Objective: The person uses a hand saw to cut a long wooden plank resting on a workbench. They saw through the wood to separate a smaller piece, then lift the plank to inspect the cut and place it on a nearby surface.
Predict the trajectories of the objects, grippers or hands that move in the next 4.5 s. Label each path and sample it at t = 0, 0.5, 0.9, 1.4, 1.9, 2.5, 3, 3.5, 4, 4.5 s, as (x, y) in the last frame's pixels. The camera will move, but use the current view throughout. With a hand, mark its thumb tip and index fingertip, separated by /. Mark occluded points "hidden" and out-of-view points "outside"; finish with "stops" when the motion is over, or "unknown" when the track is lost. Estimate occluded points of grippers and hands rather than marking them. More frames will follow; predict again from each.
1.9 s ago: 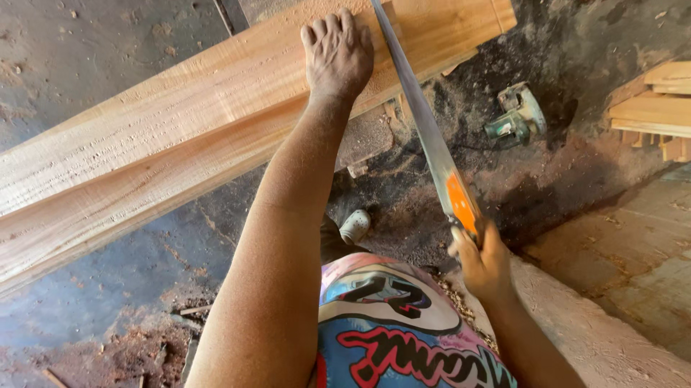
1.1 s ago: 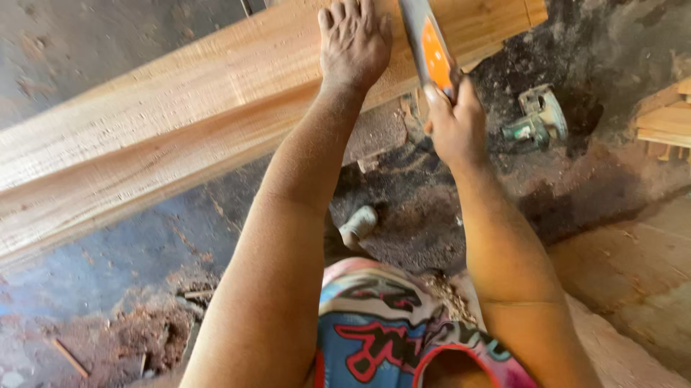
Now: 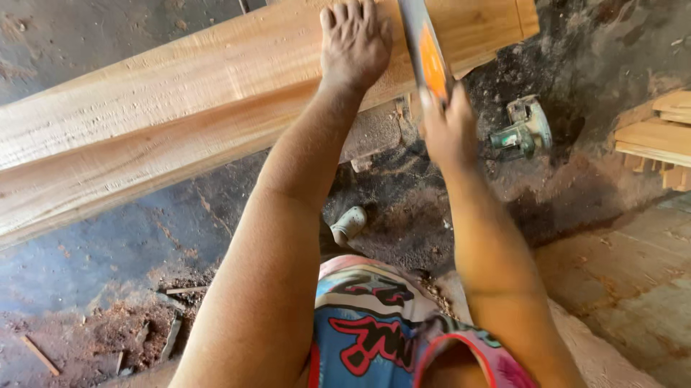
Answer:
hand saw with orange handle: (421, 38) (430, 88) (442, 162) (435, 138) (429, 103) (433, 133) (423, 77) (423, 37) (411, 32) (432, 53)
long narrow wooden plank: (194, 96) (195, 105) (205, 98) (206, 101) (200, 104) (200, 101) (201, 104) (206, 99) (202, 108) (207, 106)
left hand: (387, 29)/(366, 6) (386, 30)/(365, 16) (385, 32)/(363, 14) (382, 30)/(361, 10) (384, 15)/outside (386, 19)/outside (383, 25)/(363, 5) (387, 32)/(366, 11) (386, 24)/(366, 12) (400, 31)/outside
right hand: (425, 99)/(430, 100) (441, 163)/(445, 156) (458, 242)/(462, 223) (448, 224)/(452, 209) (437, 184)/(446, 179) (443, 215)/(450, 196) (432, 159)/(439, 150) (428, 108)/(436, 105) (428, 94)/(432, 90) (450, 141)/(451, 126)

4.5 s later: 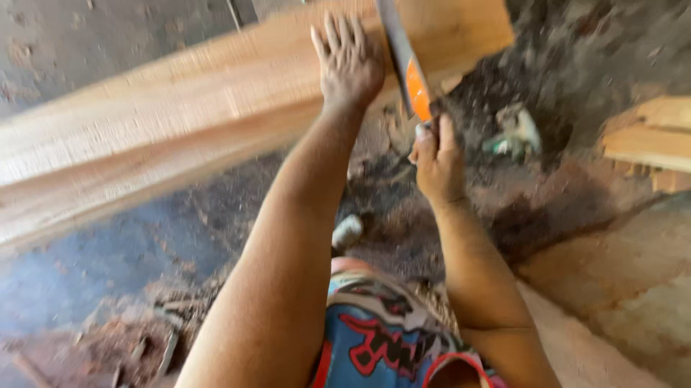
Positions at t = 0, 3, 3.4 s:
hand saw with orange handle: (405, 56) (413, 109) (401, 55)
right hand: (426, 138)/(428, 124) (428, 180)/(429, 175) (413, 121)/(412, 119)

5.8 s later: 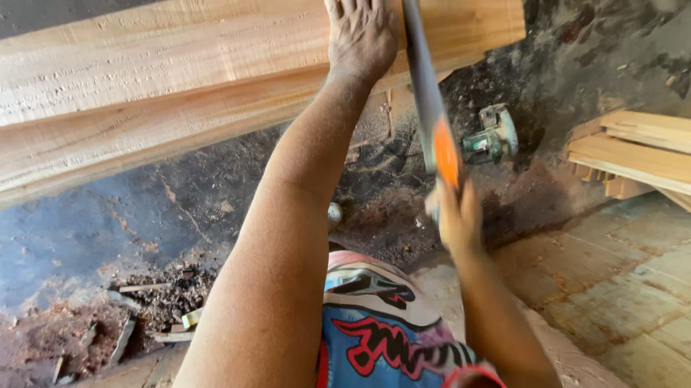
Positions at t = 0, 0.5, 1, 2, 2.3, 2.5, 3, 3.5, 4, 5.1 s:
hand saw with orange handle: (431, 102) (428, 51) (424, 31) outside outside stops
long narrow wooden plank: hidden (197, 70) (195, 72) (178, 59) (184, 67) (180, 67) (159, 51) (181, 65) (197, 84) (187, 147)
right hand: (444, 180)/(440, 177) (438, 129)/(436, 128) (431, 116)/(430, 116) (511, 63)/(519, 56) (488, 54)/(506, 41) (482, 56)/(505, 37) (407, 39)/(418, 20) (416, 69)/(424, 39) (420, 75)/(424, 46) (384, 142)/(390, 110)

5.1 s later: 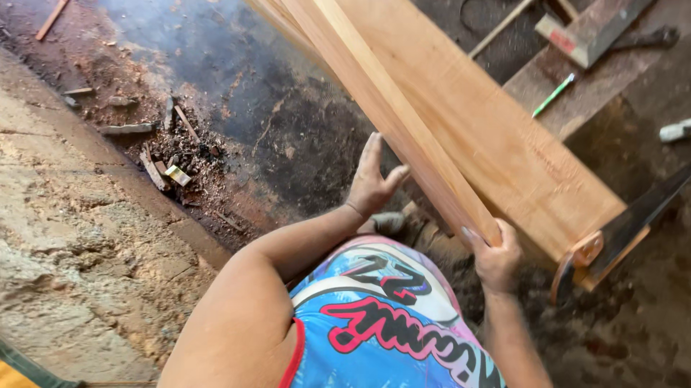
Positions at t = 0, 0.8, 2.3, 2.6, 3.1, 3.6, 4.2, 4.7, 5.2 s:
long narrow wooden plank: (383, 97) (215, 170) (207, 136) (213, 120) (228, 60) outside (418, 55) (390, 56) (371, 65)
left hand: (406, 170)/(390, 139) (221, 176)/(273, 154) (261, 329)/(237, 294) (265, 350)/(230, 339) (232, 292)/(200, 283) (286, 159)/(248, 100) (237, 25)/outside outside outside
right hand: (466, 228)/(490, 218) (255, 317)/(269, 275) (287, 156)/(293, 141) (206, 79)/(224, 86) (222, 40)/(241, 51) (422, 0)/outside (452, 71)/(441, 66) (390, 74)/(384, 72) (400, 120)/(399, 122)

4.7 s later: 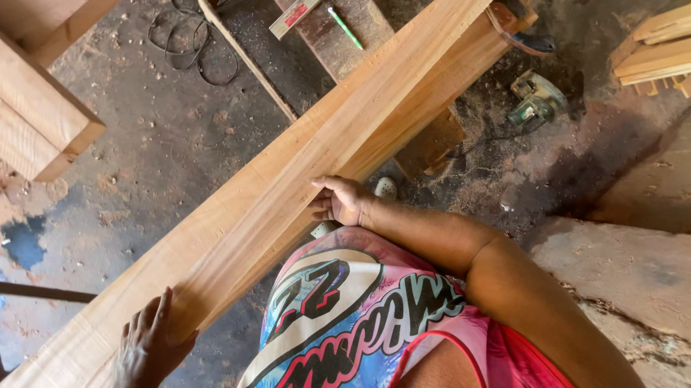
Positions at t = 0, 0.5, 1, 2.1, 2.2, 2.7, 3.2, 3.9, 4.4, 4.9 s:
hand saw with orange handle: (510, 13) (510, 13) (510, 13) outside outside (569, 13) (598, 46) (564, 25) (557, 22) (551, 3)
long narrow wooden plank: (297, 178) (285, 188) (327, 149) (357, 144) (364, 136) (390, 126) (386, 126) stops
left hand: (193, 334)/(165, 288) (181, 329)/(139, 290) (415, 98)/(384, 45) (476, 11)/(444, 10) (476, 4)/(443, 8) (482, 2)/(464, 26) (479, 3)/(461, 26) (479, 4)/(464, 27) (458, 21)/outside (497, 43)/(454, 3)
right hand: (316, 180)/(310, 184) (362, 177)/(361, 176) (519, 64)/(531, 28) (604, 55)/(587, 55) (603, 57)/(587, 60) (605, 66)/(586, 71) (658, 102)/(639, 102) (607, 77)/(594, 83) (603, 71)/(586, 73) (581, 50)/(568, 61)

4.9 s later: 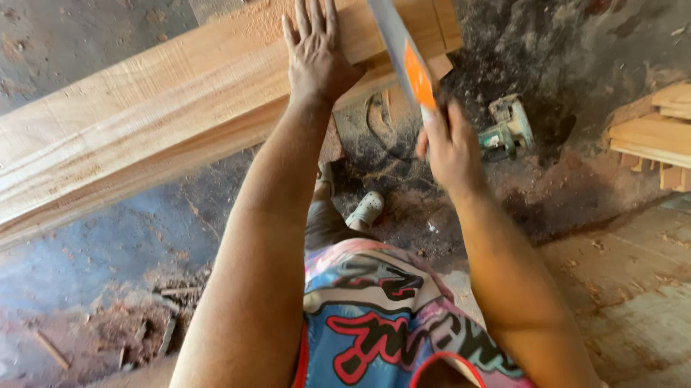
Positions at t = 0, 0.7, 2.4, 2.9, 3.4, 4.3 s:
hand saw with orange handle: (399, 45) (407, 103) (411, 96) (402, 67) (398, 45) (426, 154)
long narrow wooden plank: (184, 116) (188, 125) (193, 112) (195, 116) (199, 122) (189, 125)
left hand: (375, 66)/outside (360, 70)/(324, 6) (363, 66)/(332, 5) (362, 69)/(335, 6) (368, 66)/(337, 3) (360, 73)/(326, 11)
right hand: (431, 119)/(424, 124) (437, 181)/(435, 164) (438, 171)/(434, 174) (425, 128)/(422, 134) (419, 97)/(414, 104) (461, 235)/(457, 221)

